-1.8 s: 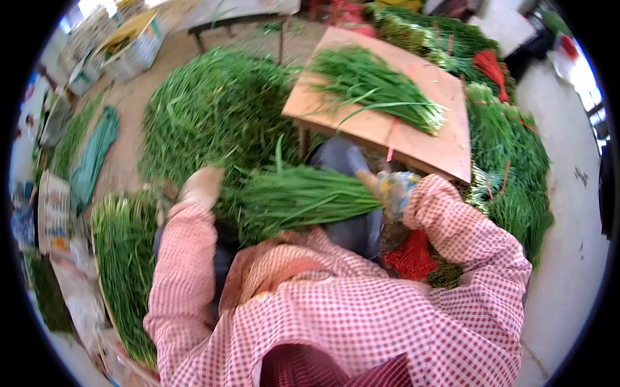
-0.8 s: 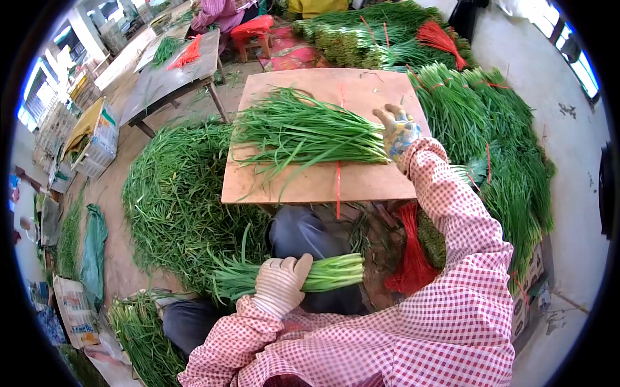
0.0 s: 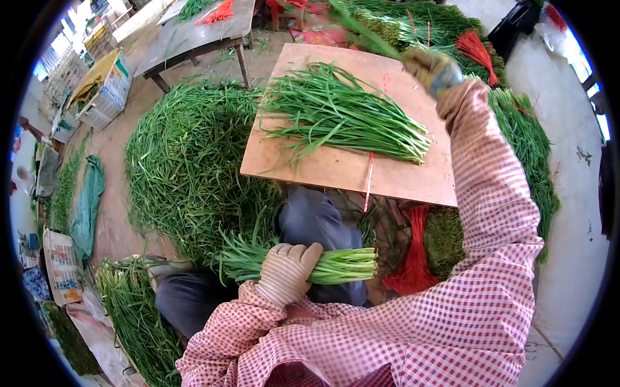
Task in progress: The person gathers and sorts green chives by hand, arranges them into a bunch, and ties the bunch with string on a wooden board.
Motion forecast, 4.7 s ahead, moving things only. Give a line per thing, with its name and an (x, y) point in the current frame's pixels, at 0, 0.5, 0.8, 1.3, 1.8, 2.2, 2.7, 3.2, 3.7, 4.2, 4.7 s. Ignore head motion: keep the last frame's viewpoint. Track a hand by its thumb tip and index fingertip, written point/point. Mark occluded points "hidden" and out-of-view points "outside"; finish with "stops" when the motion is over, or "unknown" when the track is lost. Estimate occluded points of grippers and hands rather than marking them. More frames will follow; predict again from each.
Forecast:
trimmed bunch of green chives: (295, 263) (287, 254) (280, 245) (339, 80) (352, 108) hidden hidden hidden hidden hidden hidden
large bunch of sorted chives: (344, 114) (344, 114) (344, 114) (344, 114) (346, 121) (342, 114) (327, 108) (337, 116) (335, 115) stops
left hand: (307, 271)/(317, 247) (301, 268)/(313, 237) (308, 255)/(314, 225) (361, 103)/(383, 74) (385, 155)/(408, 110) (380, 150)/(389, 107) (383, 149)/(381, 107) (277, 126)/(273, 102) (294, 85)/(300, 73) (203, 102)/(202, 87) (315, 148)/(316, 143)
right hand: (404, 63)/(403, 56) (375, 223)/(369, 169) (355, 263)/(333, 214) (420, 120)/(412, 91) (410, 149)/(409, 117) (414, 148)/(416, 108) (393, 154)/(391, 105) (395, 152)/(390, 113) stops

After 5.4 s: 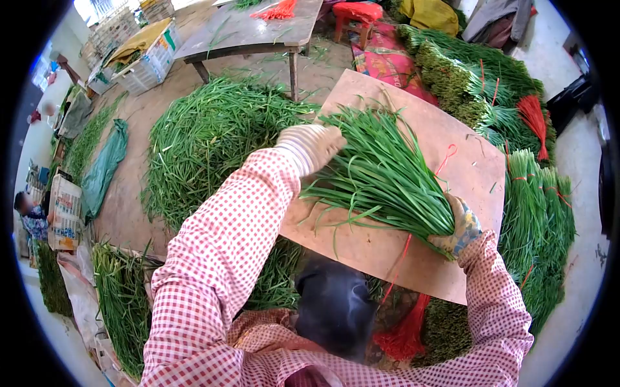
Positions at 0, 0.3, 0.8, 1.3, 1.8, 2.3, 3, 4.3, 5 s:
large bunch of sorted chives: (383, 174) (378, 175) (378, 176) (387, 174) (380, 175) (390, 178) (392, 163) (423, 158) (423, 158)
left hand: (330, 138)/(331, 134) (273, 118)/(266, 106) (223, 161)/(225, 141) (377, 175)/(372, 158) (258, 136)/(248, 115) (375, 150)/(374, 141) (291, 317)/(292, 299) (127, 301)/(115, 290) (122, 295)/(119, 287)
right hand: (435, 238)/(445, 195) (435, 238)/(447, 195) (434, 238)/(447, 190) (434, 239)/(445, 192) (435, 236)/(447, 193) (435, 238)/(447, 194) (439, 221)/(442, 180) (196, 291)/(194, 277) (102, 282)/(112, 254)

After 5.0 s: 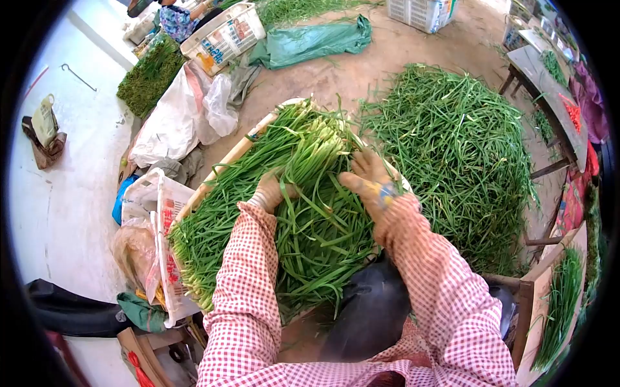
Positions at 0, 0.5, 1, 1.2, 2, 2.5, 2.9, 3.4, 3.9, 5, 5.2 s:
bunch of long leafy chives: (315, 169) (333, 184) (366, 210) (366, 211) (462, 235) (562, 244) (500, 334) (492, 293) (528, 270) (491, 294) (491, 294)
left hand: (301, 189)/(296, 173) (318, 226)/(306, 177) (354, 188)/(350, 161) (386, 215)/(379, 182) (326, 207)/(325, 182) (477, 352)/(477, 339) (480, 307)/(523, 292) (488, 301)/(506, 272) (520, 317)/(524, 282) (497, 306)/(501, 288) (498, 307)/(504, 285)
right hand: (341, 172)/(365, 148) (352, 186)/(359, 168) (394, 224)/(406, 190) (398, 223)/(408, 182) (542, 233)/(550, 215) unknown

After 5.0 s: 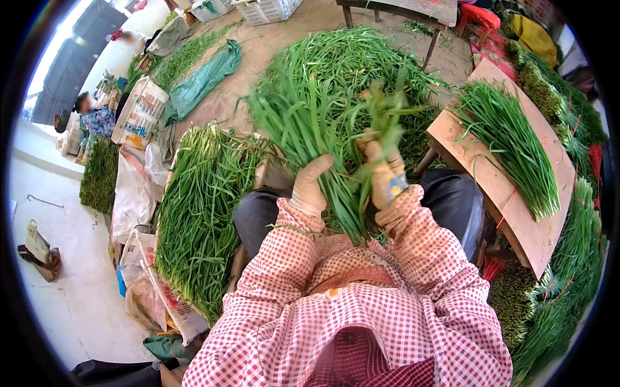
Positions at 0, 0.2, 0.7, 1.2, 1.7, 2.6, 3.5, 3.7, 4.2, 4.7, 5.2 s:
bunch of long leafy chives: (315, 155) (309, 153) (309, 125) (300, 137) (260, 128) (303, 152) (312, 132) (315, 135) (314, 144) (307, 133) (293, 137)
small handful of chive leaves: (380, 135) (386, 135) (352, 138) (369, 129) (427, 165) (393, 132) (422, 161) (393, 159) (393, 168) (400, 169) (405, 154)
left hand: (329, 159)/(333, 147) (324, 159)/(331, 143) (328, 136)/(334, 127) (296, 114)/(304, 110) (231, 106)/(241, 105) (269, 115)/(284, 120) (261, 120)/(275, 111) (262, 122)/(277, 115) (267, 134)/(281, 126) (257, 120)/(271, 113) (237, 128)/(254, 122)
right hand: (371, 145)/(369, 136) (381, 136)/(374, 130) (339, 166)/(350, 139) (368, 150)/(355, 155) (425, 178)/(418, 176) (384, 145)/(375, 140) (416, 139)/(413, 141) (384, 151)/(374, 141) (382, 154)/(377, 156) (386, 172)/(381, 163) (383, 169)/(381, 162)

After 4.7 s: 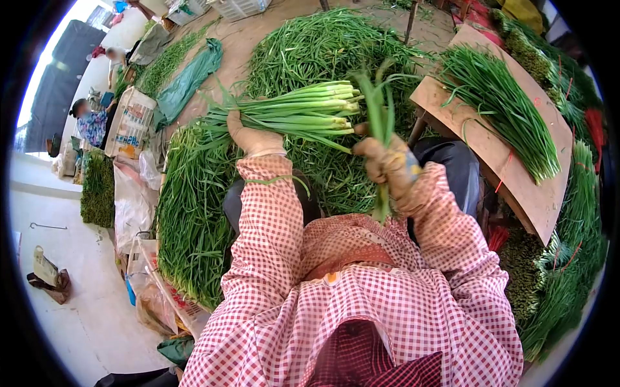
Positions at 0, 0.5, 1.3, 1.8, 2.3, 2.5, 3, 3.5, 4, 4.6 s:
bunch of long leafy chives: (286, 114) (272, 120) (253, 151) (261, 157) (268, 130) (276, 128) (309, 101) (322, 105) (303, 117) (293, 129)
small handful of chive leaves: (381, 135) (384, 120) hidden hidden hidden hidden hidden hidden hidden hidden
left hand: (234, 108)/(247, 99) (217, 119)/(231, 110) (201, 151)/(210, 136) (213, 147)/(224, 133) (248, 115)/(258, 110) (266, 114)/(275, 112) (279, 110)/(293, 120) (355, 145)/(372, 139) (357, 166)/(358, 153) (334, 191)/(337, 174)
right hand: (365, 140)/(360, 132) (363, 137)/(361, 132) (354, 120)/(360, 95) (367, 108)/(371, 122) (324, 174)/(318, 109) (338, 184)/(325, 118) (367, 142)/(368, 116) (362, 141)/(362, 107) (330, 180)/(334, 151) (343, 149)/(347, 135)

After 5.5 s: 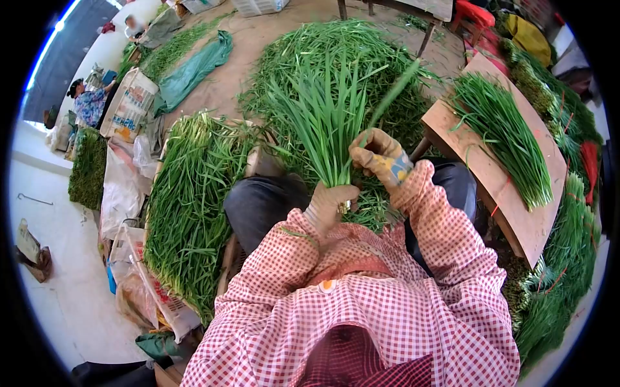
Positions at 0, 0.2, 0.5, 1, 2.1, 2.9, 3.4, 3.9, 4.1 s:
bunch of long leafy chives: (329, 131) (317, 125) (304, 113) (351, 132) (316, 150) (286, 154) (292, 153) (292, 169) (285, 165)
left hand: (355, 191)/(357, 180) (352, 185)/(351, 171) (333, 164)/(322, 150) (358, 212)/(333, 171) (342, 182)/(345, 161) (299, 134)/(305, 135) (275, 136)/(288, 108) (264, 153)/(277, 121) (256, 146)/(263, 119)
right hand: (357, 152)/(360, 150) (356, 154)/(358, 154) (371, 153)/(385, 143) (337, 171)/(335, 163) (394, 162)/(390, 155) (401, 91)/(410, 81) (345, 200)/(344, 155) (360, 202)/(342, 182) (359, 196)/(354, 187)

